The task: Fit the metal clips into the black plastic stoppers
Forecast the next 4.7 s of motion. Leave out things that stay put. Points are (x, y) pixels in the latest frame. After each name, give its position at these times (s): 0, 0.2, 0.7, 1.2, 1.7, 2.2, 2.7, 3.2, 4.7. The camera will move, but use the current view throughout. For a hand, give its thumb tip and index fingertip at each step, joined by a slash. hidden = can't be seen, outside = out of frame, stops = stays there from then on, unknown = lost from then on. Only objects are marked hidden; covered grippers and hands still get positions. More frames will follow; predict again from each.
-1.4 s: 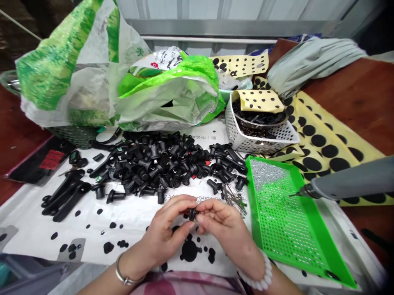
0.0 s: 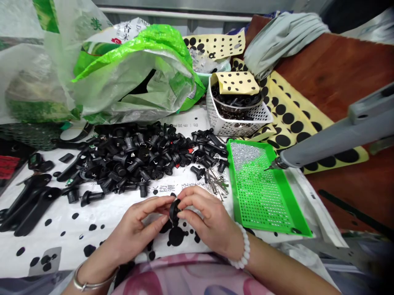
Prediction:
flat metal clip: (172, 216) (173, 211) (172, 213) (175, 211) hidden hidden hidden hidden (181, 214)
round black stopper cap: (174, 212) (169, 213) (169, 215) (171, 213) (176, 209) (177, 208) (173, 210) (162, 221) (176, 217)
black plastic stopper tube: hidden hidden hidden hidden hidden hidden (133, 217) (143, 220) (166, 220)
left hand: (169, 216)/(177, 200) (166, 214)/(176, 206) (161, 211)/(174, 205) (168, 209)/(179, 209) (107, 194)/(114, 186) (109, 193)/(113, 184) (131, 224)/(131, 210) (141, 226)/(144, 212) (167, 224)/(178, 211)
right hand: (181, 210)/(177, 213) (171, 222)/(170, 209) (169, 226)/(164, 203) (180, 213)/(173, 210) (184, 208)/(179, 205) (184, 207)/(180, 205) (180, 210)/(175, 208) (172, 217)/(166, 214) (172, 234)/(171, 202)

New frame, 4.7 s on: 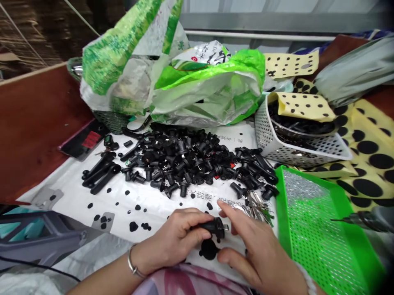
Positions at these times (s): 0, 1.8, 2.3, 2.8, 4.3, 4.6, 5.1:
flat metal clip: hidden hidden hidden hidden (303, 233) (299, 227) (288, 241)
right hand: (218, 245)/(216, 211) (260, 205)/(256, 205) (252, 213)/(248, 217) (265, 231)/(250, 229) (299, 236)/(292, 235) (303, 237)/(292, 212) (291, 237)/(284, 225)

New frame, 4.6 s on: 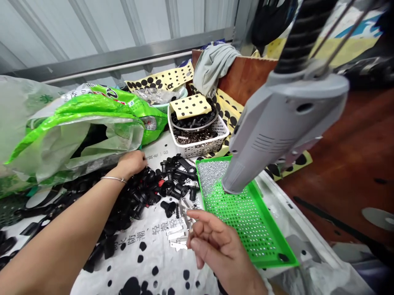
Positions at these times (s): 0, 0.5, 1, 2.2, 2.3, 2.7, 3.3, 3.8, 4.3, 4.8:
flat metal clip: (189, 232) (184, 254) (169, 255) (142, 255) (143, 255) (142, 262) (141, 273) (131, 277) (143, 280) (142, 284)
round black stopper cap: hidden (150, 220) (144, 247) (134, 262) (134, 258) (128, 276) (137, 275) (140, 278) (138, 285) (137, 288)
left hand: (149, 160)/(146, 159) (149, 208)/(156, 209) (147, 257)/(149, 225) (141, 264)/(134, 236) (140, 274)/(129, 240) (124, 278)/(144, 252) (135, 285)/(146, 251) (140, 290)/(147, 255) (136, 287)/(145, 276) (132, 279)/(147, 282)
right hand: (192, 241)/(184, 219) (185, 248)/(182, 237) (174, 245)/(175, 239) (144, 256)/(139, 256) (144, 255)/(141, 255) (142, 275)/(130, 278) (147, 275)/(139, 274) (149, 275)/(144, 281) (146, 285)/(140, 285) (146, 288)/(135, 283)

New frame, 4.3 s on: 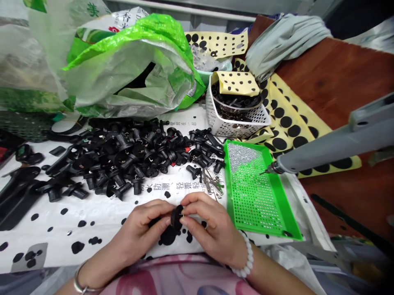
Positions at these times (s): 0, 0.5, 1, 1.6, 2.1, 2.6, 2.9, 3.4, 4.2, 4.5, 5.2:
flat metal clip: (180, 216) (179, 218) (172, 206) (173, 211) (172, 212) (171, 212) (172, 211) (172, 208) hidden hidden (183, 211)
round black stopper cap: (177, 218) (174, 220) (179, 210) (179, 214) (178, 214) (177, 215) (178, 214) (179, 213) (180, 222) (182, 216) (179, 213)
black plastic stopper tube: hidden hidden hidden hidden hidden hidden hidden (142, 197) (170, 220) (170, 217) (168, 215)
left hand: (170, 219)/(181, 214) (169, 213)/(179, 219) (88, 195)/(95, 187) (97, 190)/(102, 185) (103, 195)/(110, 186) (95, 174)/(99, 167) (98, 172)/(97, 165) (141, 203)/(142, 189) (167, 218)/(172, 210) (172, 220)/(173, 211) (172, 218)/(172, 212)
right hand: (187, 219)/(182, 218) (183, 222)/(176, 216) (185, 211)/(182, 206) (186, 214)/(183, 209) (185, 216)/(183, 211) (184, 216)/(181, 210) (185, 215)/(182, 211) (189, 215)/(184, 211) (189, 226)/(182, 222) (190, 220)/(183, 215) (180, 237)/(180, 201)

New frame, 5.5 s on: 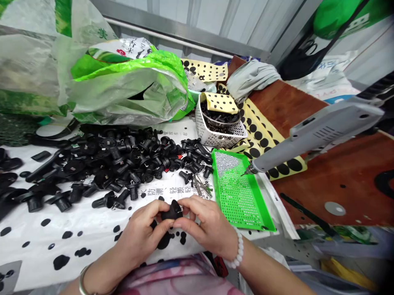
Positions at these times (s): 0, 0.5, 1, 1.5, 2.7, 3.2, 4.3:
black plastic stopper tube: (166, 214) (169, 215) (170, 215) (170, 221) hidden hidden hidden
left hand: (170, 217)/(169, 214) (173, 218)/(172, 212) (171, 217)/(172, 214) (171, 227)/(173, 220) (164, 162)/(162, 156) (176, 148)/(178, 148) (173, 167)/(174, 170)
right hand: (175, 224)/(177, 205) (177, 231)/(176, 197) (177, 228)/(173, 203) (174, 221)/(177, 227) (197, 194)/(194, 198) (178, 221)/(170, 222) (179, 221)/(174, 220)

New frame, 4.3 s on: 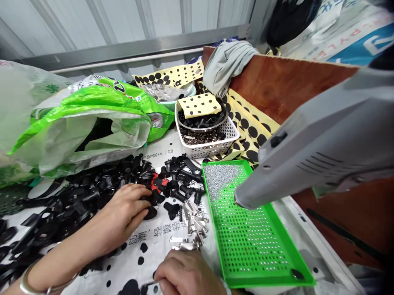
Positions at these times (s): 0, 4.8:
left hand: (146, 208)/(152, 207) (150, 177)/(152, 179)

